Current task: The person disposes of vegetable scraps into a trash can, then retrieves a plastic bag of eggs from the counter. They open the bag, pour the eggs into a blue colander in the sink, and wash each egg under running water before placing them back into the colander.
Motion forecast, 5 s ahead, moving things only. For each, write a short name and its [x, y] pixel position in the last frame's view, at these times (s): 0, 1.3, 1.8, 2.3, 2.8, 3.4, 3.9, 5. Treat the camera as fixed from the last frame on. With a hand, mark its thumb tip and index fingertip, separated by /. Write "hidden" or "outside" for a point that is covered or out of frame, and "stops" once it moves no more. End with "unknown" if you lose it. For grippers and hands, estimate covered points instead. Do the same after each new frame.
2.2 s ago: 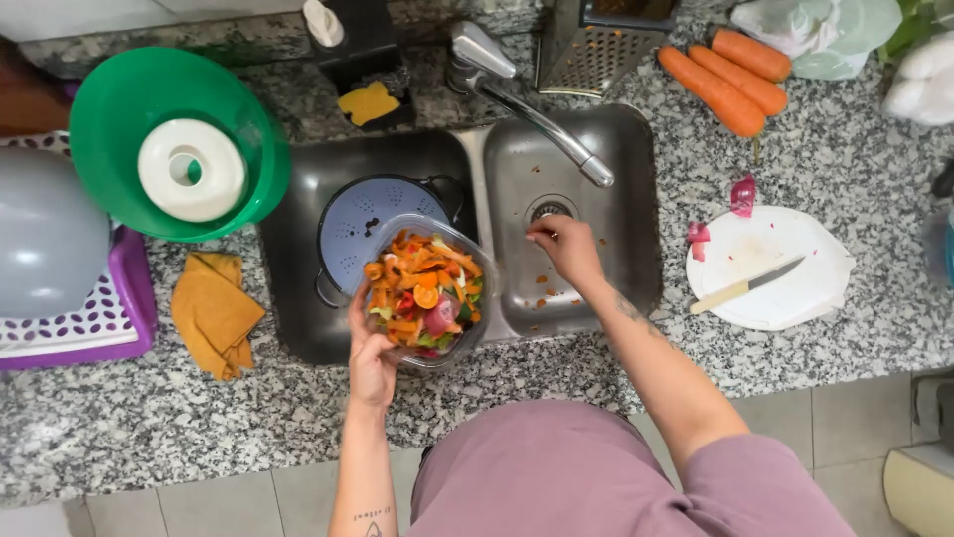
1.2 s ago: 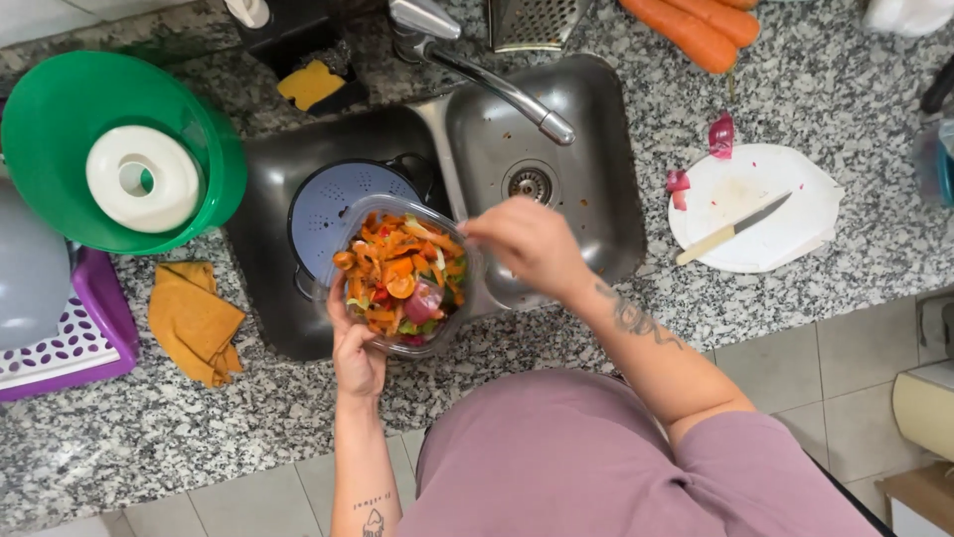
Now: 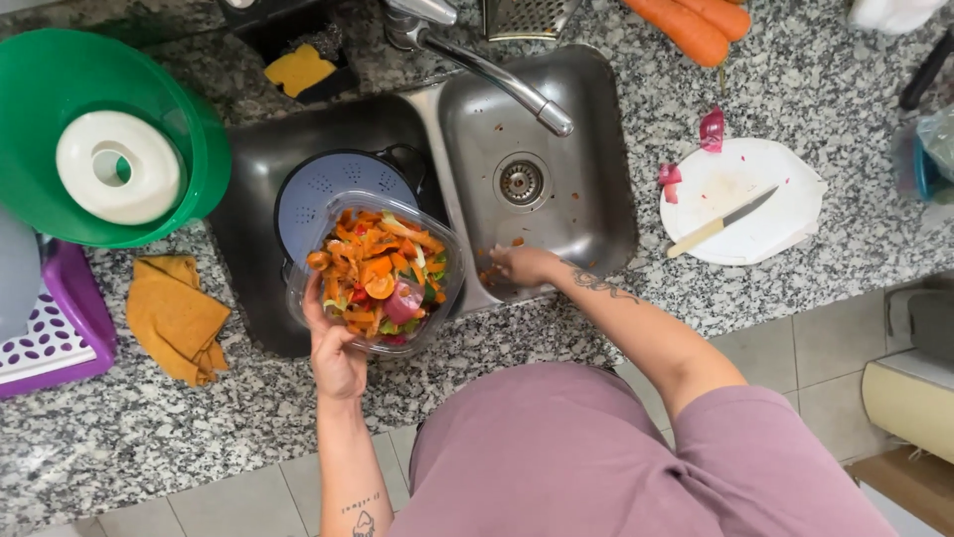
right hand: [503, 273]/[491, 254] [506, 265]/[521, 271] [506, 257]/[503, 261] [494, 251]/[492, 252] [497, 235]/[487, 253] [528, 274]/[558, 233] [510, 261]/[483, 226] [575, 239]/[580, 238]

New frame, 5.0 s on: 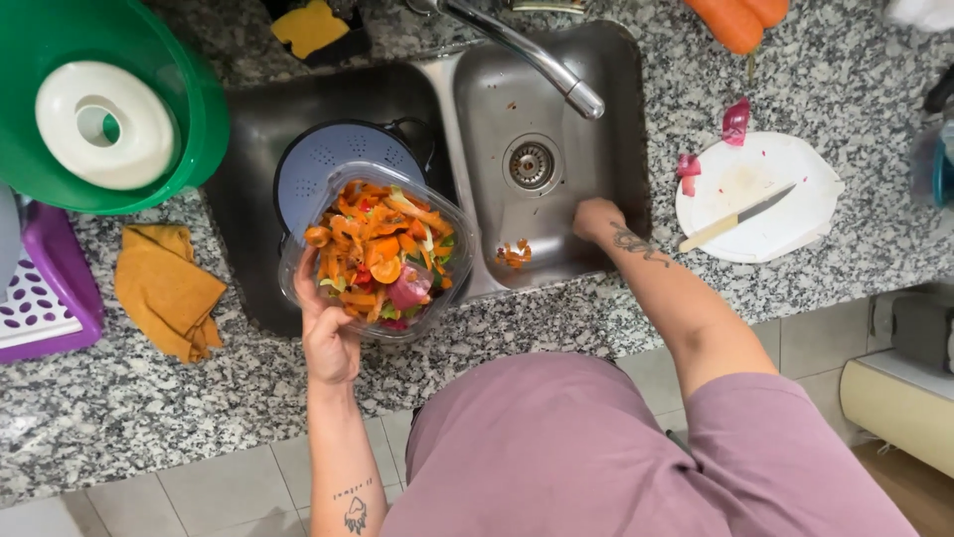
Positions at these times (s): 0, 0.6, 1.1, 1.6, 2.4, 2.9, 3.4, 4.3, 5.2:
clear plastic container of vegetable scraps: [379, 251] [376, 251] [378, 255] [381, 257] [408, 234] [396, 242] [391, 245] [414, 262] [489, 256]
small bunch of carrot peel bits: [513, 255] [510, 256] [495, 252] [492, 250] [510, 180] hidden hidden hidden hidden
left hand: [346, 316]/[305, 245] [343, 317]/[298, 248] [346, 320]/[299, 248] [356, 316]/[312, 248] [373, 289]/[343, 231] [359, 294]/[325, 234] [360, 301]/[323, 237] [375, 317]/[345, 253] [440, 302]/[429, 231]
right hand: [581, 226]/[585, 226] [515, 237]/[510, 233] [482, 232]/[483, 232] [471, 236]/[482, 231] [479, 192]/[490, 178] [514, 204]/[508, 179] [499, 275]/[492, 245] [497, 271]/[496, 264] [684, 188]/[704, 173]

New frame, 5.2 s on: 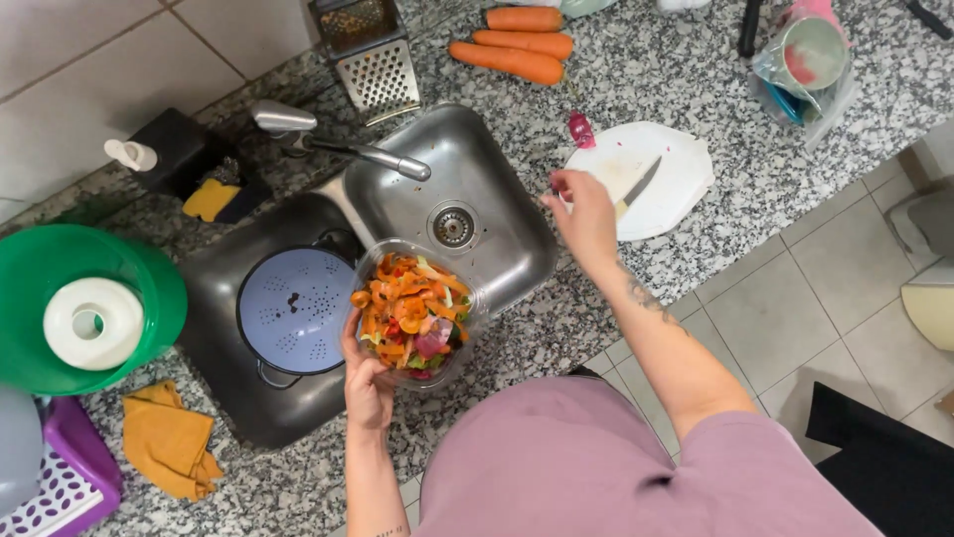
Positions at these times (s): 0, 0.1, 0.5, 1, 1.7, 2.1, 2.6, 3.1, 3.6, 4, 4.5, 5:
clear plastic container of vegetable scraps: [411, 312] [410, 309] [400, 305] [391, 325] [409, 392] [476, 395] [676, 405] [910, 397] outside outside outside outside
small red onion scrap: [556, 189] [557, 179] [579, 133] [534, 138] [402, 369] [493, 400] [705, 410] hidden hidden hidden hidden hidden
large red onion peel: [581, 130] [581, 130] [579, 122] [533, 137] [401, 361] [479, 388] [656, 349] [875, 341] outside outside outside outside
left hand: [380, 365]/[352, 310] [381, 363]/[350, 306] [375, 361]/[344, 305] [365, 382]/[332, 326] [376, 442]/[364, 370] [436, 437]/[439, 361] [628, 435]/[641, 357] [858, 418]/[886, 350] outside outside outside outside
right hand: [542, 197]/[551, 180] [553, 195]/[572, 165] [573, 132]/[580, 130] [529, 144]/[531, 143] [425, 415]/[392, 389] [519, 451]/[501, 436] [773, 447]/[771, 444] outside outside outside outside outside

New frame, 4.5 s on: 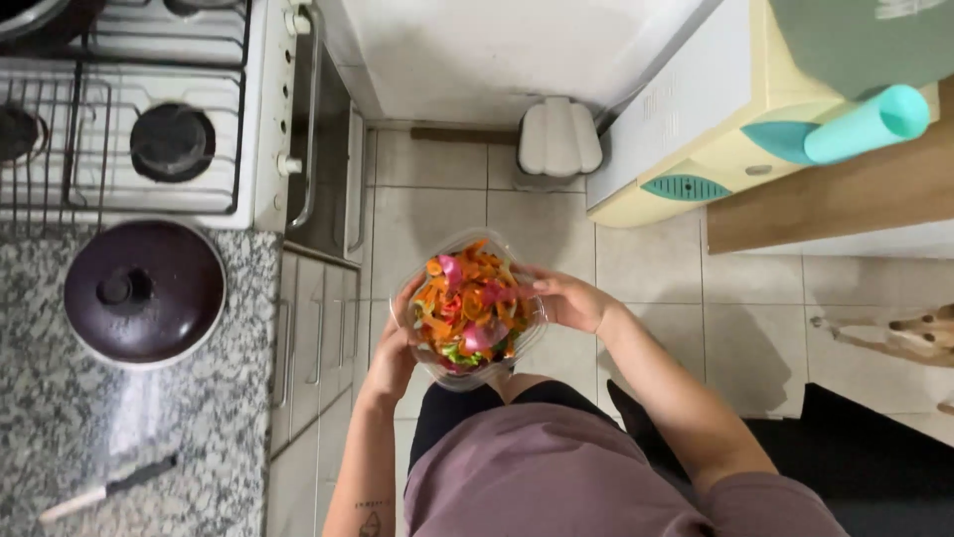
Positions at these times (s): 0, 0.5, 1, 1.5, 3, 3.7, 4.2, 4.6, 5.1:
clear plastic container of vegetable scraps: [471, 306] [521, 122] [557, 151] [570, 104] hidden hidden hidden hidden hidden
large red onion peel: [453, 270] [539, 91] [573, 135] hidden hidden hidden hidden hidden hidden
left hand: [419, 338]/[421, 272] [468, 81]/[484, 80] [490, 128]/[497, 142] [459, 179]/[463, 194] [563, 376]/[582, 373] [520, 507]/[525, 489] [446, 527]/[451, 512] outside outside
right hand: [533, 282]/[507, 267] [564, 163]/[547, 137] [582, 176]/[573, 159] [566, 123]/[584, 106] [455, 198]/[465, 191] [388, 283]/[371, 282] outside outside outside

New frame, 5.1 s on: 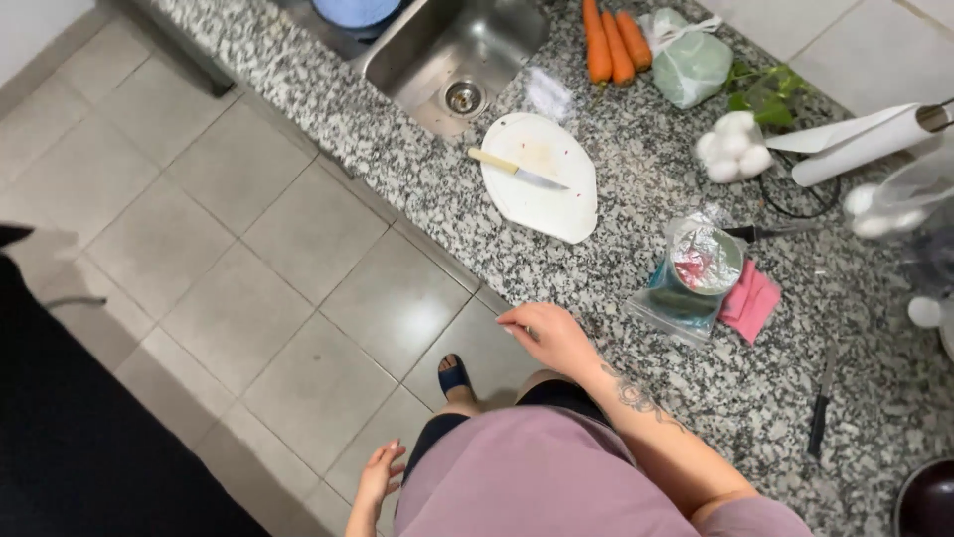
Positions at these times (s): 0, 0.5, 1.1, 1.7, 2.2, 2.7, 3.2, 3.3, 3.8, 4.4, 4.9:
knotted plastic bag full of white eggs: [733, 148] [733, 148] [695, 152] [546, 113] [512, 121] [527, 112] [525, 120] [525, 121] [518, 116] [516, 108] [510, 117]
knife with cream handle: [517, 170] [517, 170] [517, 165] [552, 179] stops
white cutting board: [538, 176] [538, 176] [540, 170] [575, 176] stops
left hand: [394, 444]/[400, 442] [377, 327]/[382, 331] [480, 146]/[504, 120] [512, 81]/[526, 65] [500, 79]/[502, 80] [519, 81]/[520, 80] [515, 98]/[523, 99] [514, 104]/[518, 100] [514, 84]/[519, 83] [516, 81]/[515, 77] [510, 83]/[508, 83]
right hand: [508, 328]/[499, 324] [689, 151]/[714, 136] [673, 120]/[721, 127] [541, 77]/[566, 91] [509, 79]/[527, 89] [538, 76]/[542, 74] [528, 87]/[529, 98] [526, 91]/[529, 96] [535, 103]/[535, 109] [528, 93]/[529, 94] [518, 105]/[523, 102]

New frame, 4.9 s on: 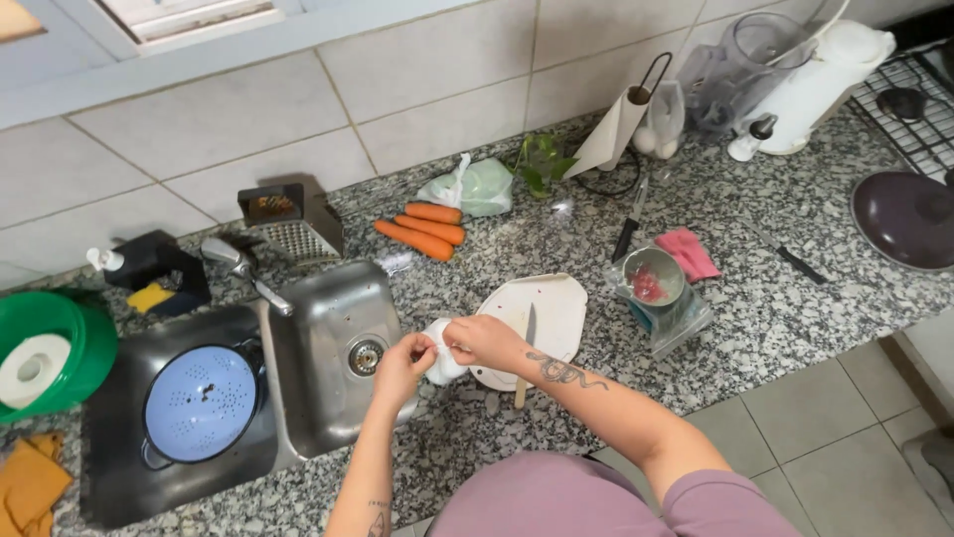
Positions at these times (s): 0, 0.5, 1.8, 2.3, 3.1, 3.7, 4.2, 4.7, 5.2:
knotted plastic bag full of white eggs: [443, 352] [440, 355] [439, 352] [437, 346] [434, 348] [436, 342] [437, 303] [433, 264] [433, 258]
open clear bag with a few eggs: [660, 121] [660, 121] [660, 121] [660, 121] [660, 121] [660, 121] [660, 121] [660, 121] [704, 120]
left hand: [437, 351]/[432, 351] [439, 355]/[434, 353] [439, 357]/[421, 348] [422, 366]/[407, 355] [435, 347]/[432, 341] [408, 328]/[402, 328] [456, 330]/[415, 292] [463, 283]/[402, 262] [456, 272]/[400, 259]
right hand: [452, 350]/[453, 345] [447, 353]/[450, 349] [458, 335]/[444, 335] [456, 319]/[459, 317] [434, 351]/[435, 324] [466, 310]/[462, 308] [466, 303]/[462, 276] [656, 151]/[704, 130] [741, 105]/[737, 102]

